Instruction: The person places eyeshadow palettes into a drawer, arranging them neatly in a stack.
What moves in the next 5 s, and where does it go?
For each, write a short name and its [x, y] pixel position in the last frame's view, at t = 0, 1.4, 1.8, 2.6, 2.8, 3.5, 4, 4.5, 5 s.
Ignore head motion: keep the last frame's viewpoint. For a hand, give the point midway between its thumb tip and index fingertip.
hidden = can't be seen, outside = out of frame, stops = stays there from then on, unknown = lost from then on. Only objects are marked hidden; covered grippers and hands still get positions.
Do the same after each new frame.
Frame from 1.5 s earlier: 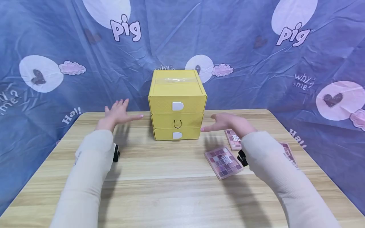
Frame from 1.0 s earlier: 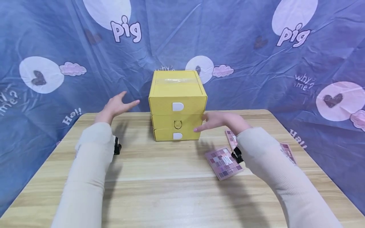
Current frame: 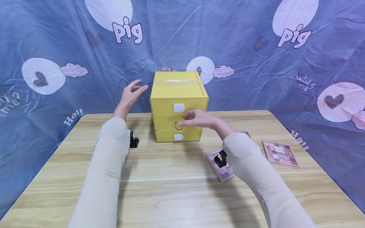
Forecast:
yellow plastic drawer with white tab: [179, 106] [179, 106] [179, 106] [180, 108] [180, 109] [180, 112] [181, 115] [181, 119] [181, 122]
left hand: [146, 82] [157, 84] stops
right hand: [184, 121] [182, 113] [182, 113] [182, 115] [183, 116] [184, 122] [185, 127] [186, 132] [186, 138]

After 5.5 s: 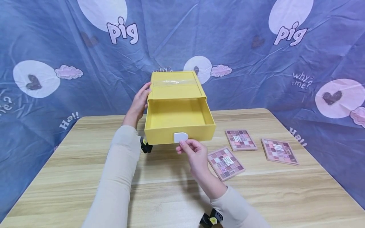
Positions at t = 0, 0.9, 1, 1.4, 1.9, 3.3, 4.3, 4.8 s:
right hand: [186, 145] [186, 153] [187, 153] [187, 155] [187, 156] [226, 160] stops

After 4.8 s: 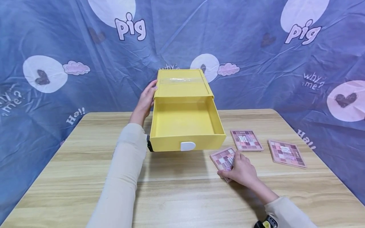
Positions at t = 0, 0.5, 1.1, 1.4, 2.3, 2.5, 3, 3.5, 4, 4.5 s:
pink eyeshadow palette: [228, 165] [228, 163] [230, 161] [233, 153] [243, 135] [243, 132] [245, 123] [245, 113] [241, 104] [235, 97]
right hand: [233, 163] [233, 163] [234, 160] [237, 153] [247, 138] [248, 136] [250, 126] [252, 111] [248, 102] [241, 95]

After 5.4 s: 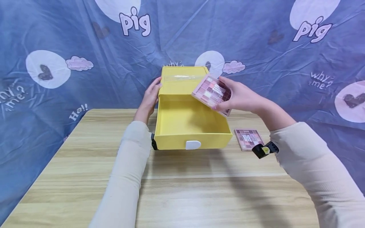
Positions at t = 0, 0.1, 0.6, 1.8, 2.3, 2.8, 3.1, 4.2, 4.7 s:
pink eyeshadow palette: [213, 95] [208, 96] [193, 104] [178, 122] [178, 125] stops
right hand: [219, 92] [215, 92] [199, 101] [182, 126] [178, 130] [177, 128] [179, 124] [206, 88] [231, 87]

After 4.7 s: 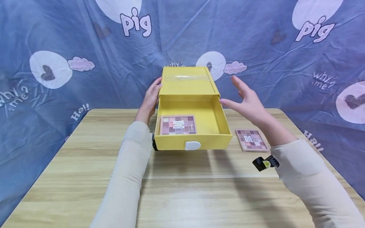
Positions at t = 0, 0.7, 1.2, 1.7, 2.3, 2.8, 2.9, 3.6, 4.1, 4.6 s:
pink eyeshadow palette: [251, 141] [251, 141] [251, 141] [251, 141] [251, 141] [250, 140] [251, 140] [249, 140] [246, 135] [245, 127]
right hand: [232, 87] [254, 106] [258, 119] [258, 131] [256, 141] [257, 145] [258, 146] [257, 148] [255, 142] [254, 134]

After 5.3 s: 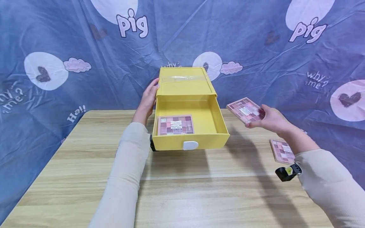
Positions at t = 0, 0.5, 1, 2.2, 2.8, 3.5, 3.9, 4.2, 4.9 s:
pink eyeshadow palette: [246, 111] [245, 102] [238, 95] [196, 103] [188, 112] [181, 122] [177, 124] stops
right hand: [256, 119] [258, 106] [251, 97] [210, 104] [200, 113] [193, 120] [189, 123] [187, 124] [188, 116]

